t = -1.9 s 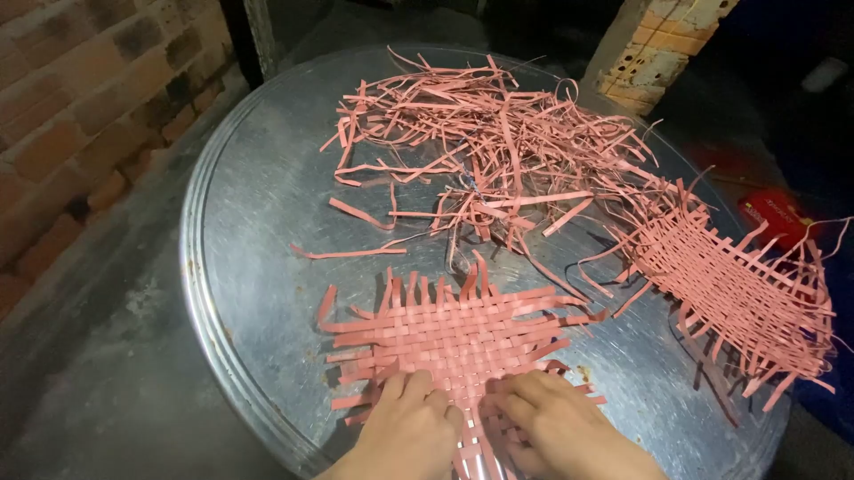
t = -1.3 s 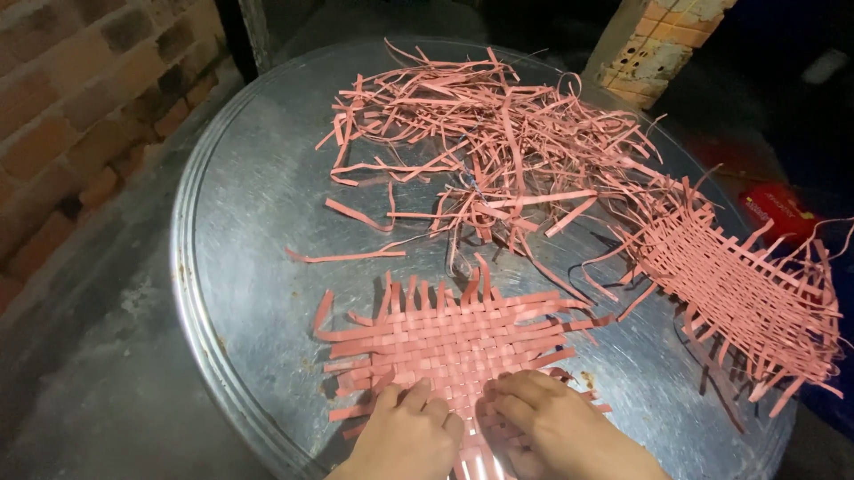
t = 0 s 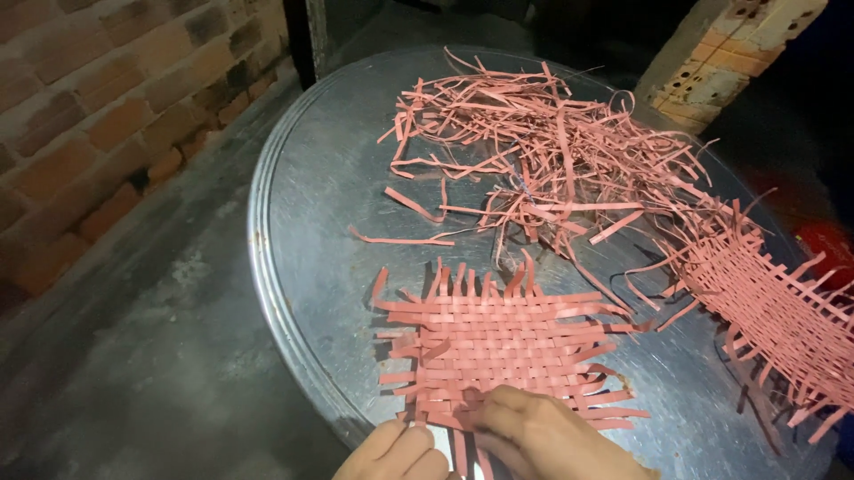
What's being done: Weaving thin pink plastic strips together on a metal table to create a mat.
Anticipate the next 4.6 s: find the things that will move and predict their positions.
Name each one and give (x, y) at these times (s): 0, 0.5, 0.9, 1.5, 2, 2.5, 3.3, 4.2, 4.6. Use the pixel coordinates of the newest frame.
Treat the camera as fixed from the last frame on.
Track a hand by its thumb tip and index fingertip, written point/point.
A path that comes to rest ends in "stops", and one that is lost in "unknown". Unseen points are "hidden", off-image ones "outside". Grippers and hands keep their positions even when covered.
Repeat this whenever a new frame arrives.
left hand: (450, 449)/outside (442, 454)/(434, 476) (450, 448)/(450, 461) (460, 463)/(463, 456) (474, 428)/(445, 438) (464, 418)/(445, 421) (462, 449)/(456, 440) (437, 412)/(432, 424) (435, 405)/(429, 427)
right hand: (474, 438)/(458, 420) (456, 434)/(450, 409) (474, 422)/(485, 428) (492, 398)/(505, 420) (502, 430)/(486, 430) (479, 442)/(461, 426) (477, 439)/(479, 427) (523, 425)/(511, 401) (523, 422)/(512, 401)

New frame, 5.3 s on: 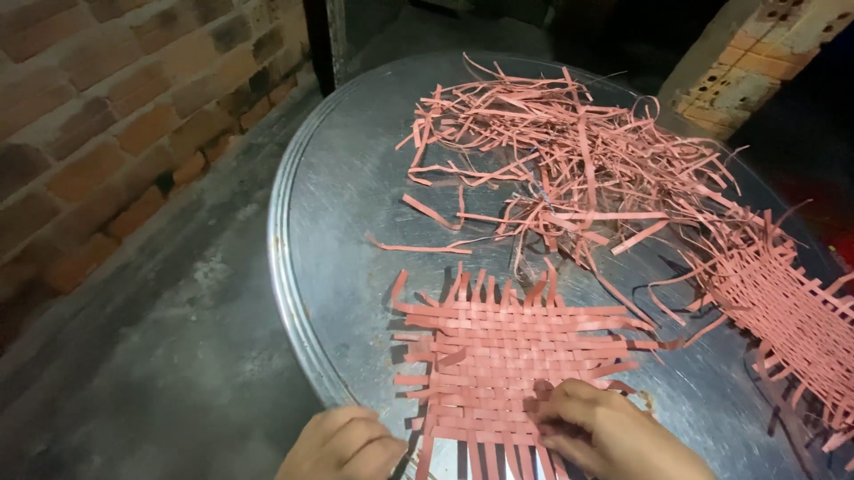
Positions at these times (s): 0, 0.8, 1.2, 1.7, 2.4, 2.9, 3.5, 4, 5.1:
left hand: (402, 459)/(403, 453) (436, 457)/(439, 460) (435, 447)/(439, 458) (443, 444)/(447, 458) (456, 448)/(458, 454) outside/(463, 443) (418, 434)/(438, 410) (441, 390)/(439, 396) (484, 400)/(465, 388)
right hand: (542, 438)/(526, 419) (463, 437)/(468, 435) (450, 437)/(459, 435) (459, 436)/(469, 436) (477, 436)/(476, 436) (563, 377)/(547, 346) (555, 431)/(544, 392) (526, 444)/(510, 381) (519, 439)/(506, 388)

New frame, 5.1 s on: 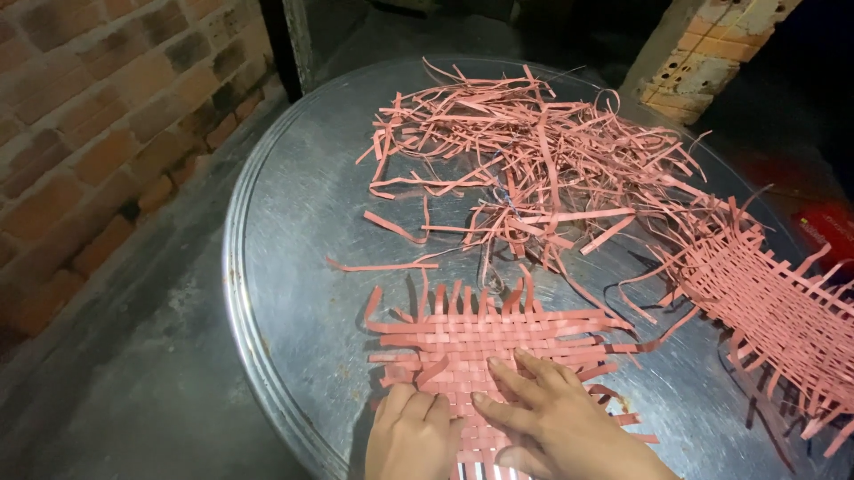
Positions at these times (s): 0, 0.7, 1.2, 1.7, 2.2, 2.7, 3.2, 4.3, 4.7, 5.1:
left hand: (460, 420)/(440, 409) (418, 414)/(409, 429) (510, 445)/(436, 408) (505, 424)/(440, 415) (446, 409)/(452, 408) outside/(428, 470) (447, 476)/(438, 460) (442, 474)/(434, 453) (355, 374)/(370, 380) (377, 334)/(397, 347)
right hand: (498, 457)/(481, 406) (496, 452)/(479, 398) (443, 361)/(423, 336) (434, 372)/(415, 341) (447, 370)/(420, 340) (470, 375)/(452, 364) (450, 467)/(430, 429) (469, 452)/(433, 415) (570, 388)/(558, 342) (505, 461)/(491, 428)

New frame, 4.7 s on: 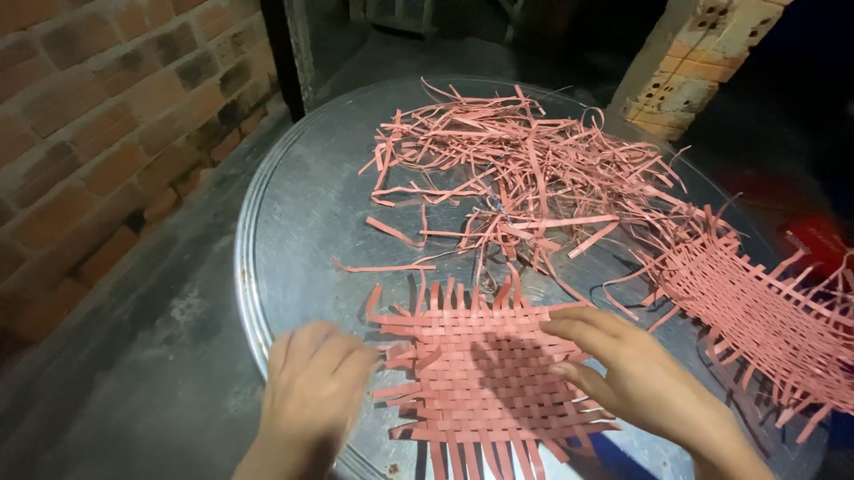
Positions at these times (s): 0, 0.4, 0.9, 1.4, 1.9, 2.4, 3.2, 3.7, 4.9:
square pink woven mat with wide strips: (483, 372) (482, 372) (502, 378) (513, 364) (512, 361) (513, 357) (514, 358) (516, 362) (517, 365)
left hand: (358, 358)/(372, 363) (378, 327)/(396, 339) (409, 397)/(399, 411) (419, 378)/(419, 382) (411, 367)/(418, 390) (413, 371)/(421, 395) (432, 376)/(434, 390) (461, 407)/(465, 421) (442, 397)/(439, 399)
right hand: (553, 371)/(543, 330) (496, 443)/(484, 414) (561, 446)/(543, 408) (498, 438)/(493, 440) (478, 449)/(480, 417) (475, 437)/(486, 418) (472, 440)/(464, 409) (520, 434)/(507, 444) (520, 459)/(520, 446)

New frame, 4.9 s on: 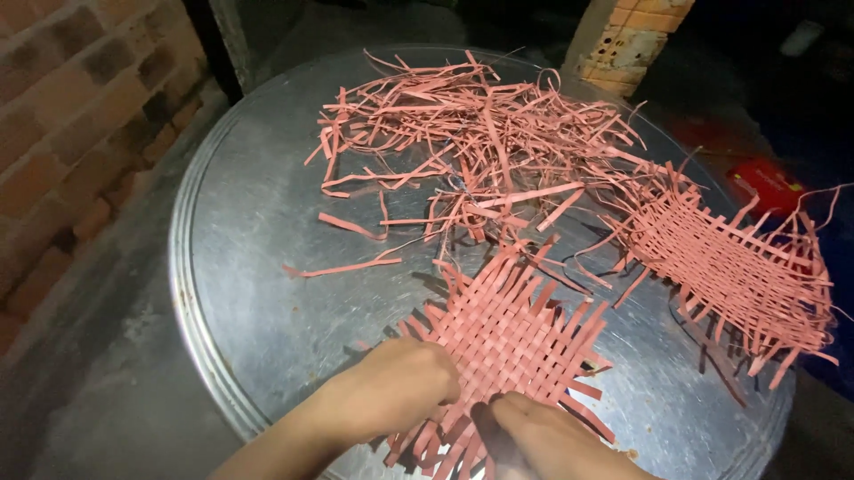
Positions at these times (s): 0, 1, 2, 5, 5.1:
square pink woven mat with wide strips: (494, 355) (492, 353) (490, 368) hidden (445, 342)
thin pink plastic strip: hidden hidden hidden (585, 95) (613, 83)
left hand: (419, 402)/(415, 406) (414, 404)/(421, 422) (420, 435)/(423, 389) unknown
right hand: (507, 450)/(505, 437) (502, 459)/(499, 436) (683, 321)/(679, 314) (612, 134)/(609, 139) (631, 135)/(626, 136)

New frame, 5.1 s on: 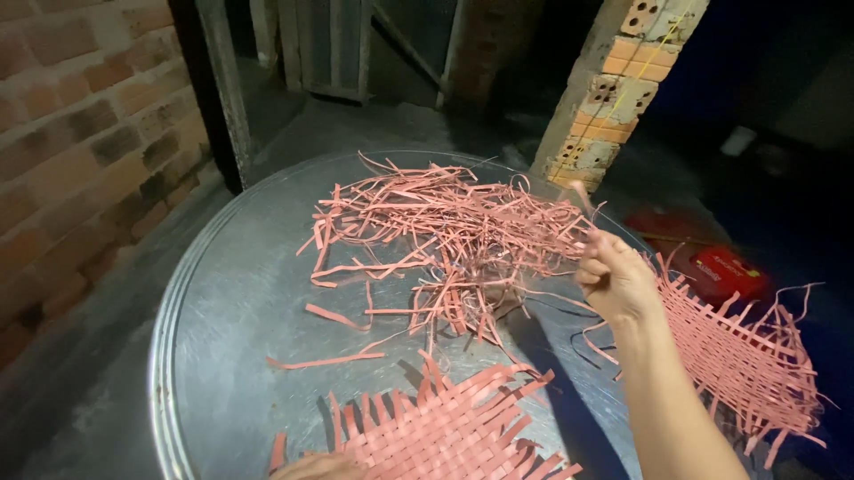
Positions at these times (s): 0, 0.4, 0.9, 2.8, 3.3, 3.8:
square pink woven mat with wide strips: (434, 447) (438, 473) stops
thin pink plastic strip: (576, 193) (574, 220) (572, 385) (570, 447) (573, 476) outside
left hand: outside/(366, 464) (380, 468)/(385, 434) (486, 367)/(492, 384) outside outside unknown
right hand: (598, 236)/(593, 237) (615, 256)/(608, 266) (654, 368)/(642, 374) (647, 410)/(642, 394) (633, 442)/(614, 417) outside

